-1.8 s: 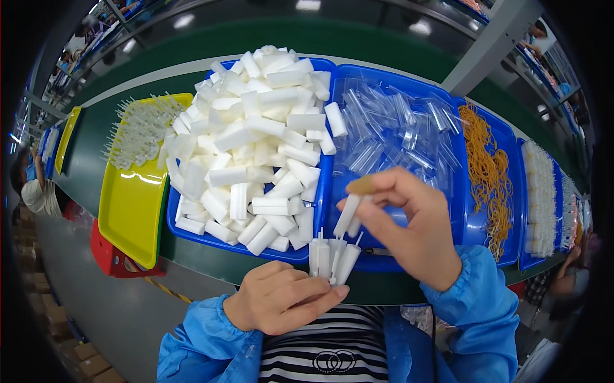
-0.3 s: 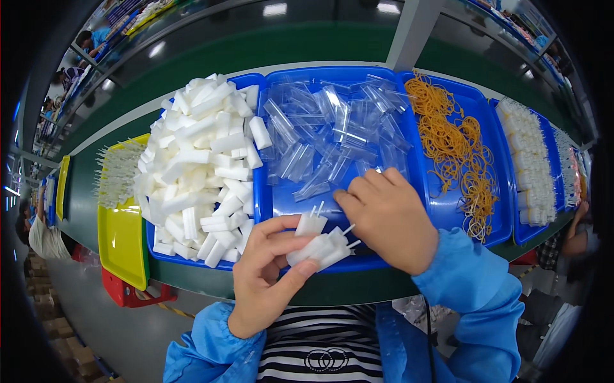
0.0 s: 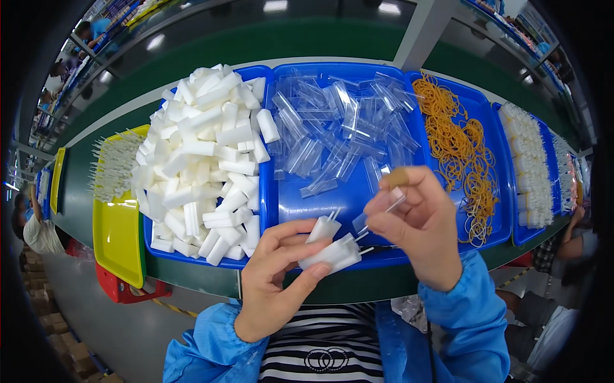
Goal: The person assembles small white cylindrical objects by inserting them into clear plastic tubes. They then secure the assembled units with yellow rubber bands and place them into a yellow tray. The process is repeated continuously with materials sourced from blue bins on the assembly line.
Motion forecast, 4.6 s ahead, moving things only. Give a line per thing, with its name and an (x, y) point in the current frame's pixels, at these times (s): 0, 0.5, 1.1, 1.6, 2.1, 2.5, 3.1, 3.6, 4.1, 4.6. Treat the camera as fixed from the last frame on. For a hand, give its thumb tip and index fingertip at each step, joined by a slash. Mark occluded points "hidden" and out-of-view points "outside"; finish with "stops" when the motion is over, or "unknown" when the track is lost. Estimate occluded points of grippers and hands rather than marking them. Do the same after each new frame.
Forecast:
bundle of white foam pieces on plastic prongs: (331, 249) (332, 251) (336, 251) (342, 243) (351, 263) (341, 260) (329, 251) (324, 246) (330, 247) (328, 240)
clear plastic tube: (378, 211) (379, 238) (369, 246) (356, 241) (358, 273) (343, 271) hidden hidden hidden hidden
clear plastic tube: hidden hidden hidden hidden hidden hidden (392, 191) (364, 242) (364, 244) (356, 246)
left hand: (326, 269)/(327, 243) (329, 268)/(329, 242) (336, 267)/(340, 249) (325, 266)/(330, 241) (330, 291)/(323, 264) (329, 281)/(328, 252) (318, 272)/(317, 250) (318, 264)/(315, 245) (329, 268)/(331, 255) (332, 266)/(334, 241)
right hand: (370, 220)/(379, 188) (363, 248)/(378, 233) (356, 256)/(374, 238) (372, 243)/(377, 219) (368, 282)/(377, 251) (390, 222)/(393, 195) (382, 217)/(388, 179) (352, 251)/(371, 218) stops

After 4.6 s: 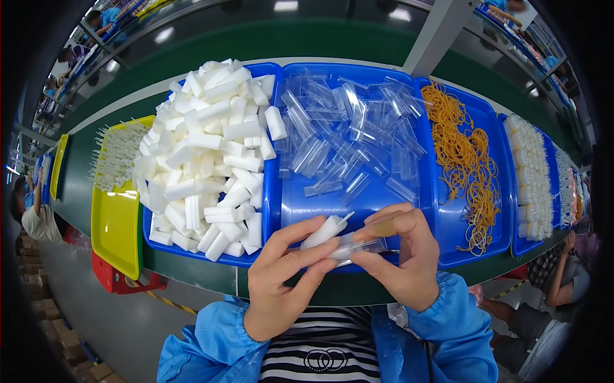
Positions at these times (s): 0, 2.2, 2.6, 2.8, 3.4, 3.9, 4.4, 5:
bundle of white foam pieces on plastic prongs: (329, 241) (331, 249) (328, 249) (327, 246) (344, 240) (343, 254) (340, 258) (332, 249)
clear plastic tube: hidden (375, 219) (365, 249) (365, 257) (383, 233) (357, 266) hidden hidden
clear plastic tube: (401, 190) (401, 190) (401, 190) (401, 190) (401, 190) (401, 190) (401, 190) (391, 210)
left hand: (331, 268)/(335, 243) (321, 270)/(324, 243) (323, 269)/(325, 249) (326, 268)/(326, 250) (329, 267)/(326, 242) (332, 287)/(311, 261) (334, 282)/(331, 250) (322, 268)/(325, 242)
right hand: (356, 254)/(375, 226) (376, 232)/(387, 175) (356, 263)/(379, 222) (356, 272)/(373, 246) (373, 244)/(399, 213) (354, 279)/(374, 235) (348, 278)/(360, 249) (395, 222)/(389, 195)

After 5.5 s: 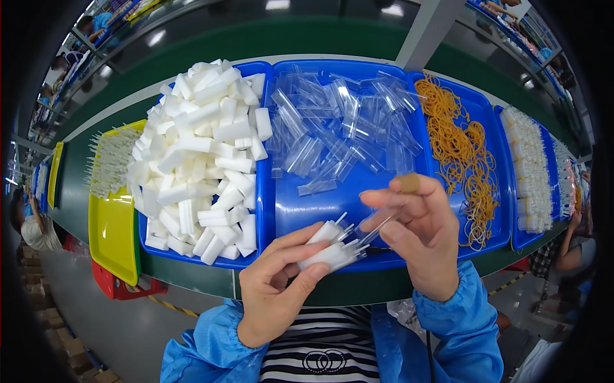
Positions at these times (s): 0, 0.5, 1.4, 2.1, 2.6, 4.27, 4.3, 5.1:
bundle of white foam pieces on plastic prongs: (330, 250) (332, 250) (330, 227) (346, 260) (308, 243) (323, 246) (325, 245) (324, 239)
clear plastic tube: (377, 228) (375, 241) (349, 221) hidden hidden hidden hidden hidden
clear plastic tube: hidden hidden hidden hidden hidden (380, 220) (375, 214) (358, 233)
left hand: (323, 268)/(324, 243) (329, 271)/(329, 245) (328, 260)/(323, 216) (334, 276)/(331, 234) (304, 271)/(288, 231) (326, 270)/(317, 242) (326, 268)/(318, 241) (326, 257)/(322, 235)
right hand: (381, 227)/(391, 184) (351, 250)/(378, 228) (337, 263)/(368, 191) (341, 284)/(352, 246) (346, 206)/(330, 179) (397, 181)/(381, 194) (397, 182)/(379, 192) (381, 231)/(379, 215)

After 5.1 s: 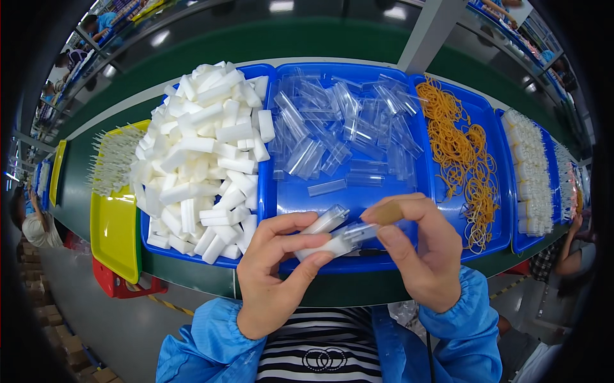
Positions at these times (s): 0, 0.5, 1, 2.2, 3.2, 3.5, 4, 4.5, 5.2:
bundle of white foam pieces on plastic prongs: (324, 239) (330, 245) (331, 245) (352, 271) (305, 255) (306, 257) (295, 248) (299, 258) (313, 274)
clear plastic tube: (358, 234) (349, 242) (340, 250) hidden hidden hidden hidden hidden hidden
yellow rubber band: hidden hidden hidden hidden (489, 197) (368, 260) (350, 245) (341, 235) hidden
left hand: (327, 257)/(322, 235) (329, 260)/(325, 240) (326, 260)/(325, 234) (338, 259)/(355, 245) (358, 273)/(334, 247) (357, 254)/(337, 243) (351, 257)/(331, 246) (321, 268)/(301, 245) (350, 291)/(329, 253)
right hand: (381, 232)/(379, 217) (364, 245)/(370, 231) (358, 243)/(356, 223) (350, 290)/(347, 231) (468, 192)/(474, 187) (388, 245)/(385, 232) (377, 242)/(375, 216) (364, 246)/(359, 224) (336, 317)/(329, 250)

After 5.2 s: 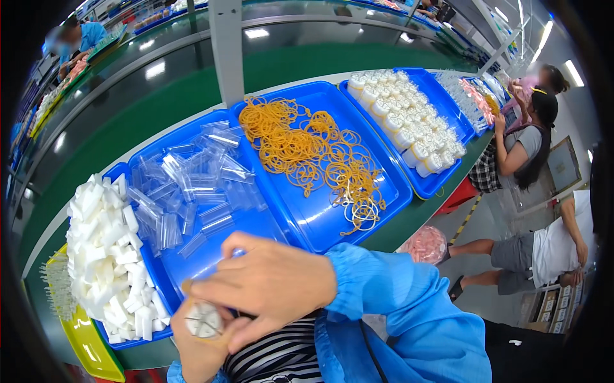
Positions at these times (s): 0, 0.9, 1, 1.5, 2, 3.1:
bundle of white foam pieces on plastic prongs: (204, 321) (245, 322) (239, 316) (232, 319) (230, 303) (230, 311)
yellow rubber band: hidden hidden hidden (232, 319) (230, 303) (231, 313)
left hand: (244, 323)/(216, 298) (250, 314)/(181, 260) (252, 312)/(185, 258) (254, 346)/(199, 294) (234, 324)/(208, 270) (228, 325)/(219, 277)
right hand: (243, 348)/(200, 298) (242, 344)/(205, 307) (238, 344)/(200, 303) (257, 331)/(212, 288) (251, 327)/(211, 283) (256, 327)/(213, 287)

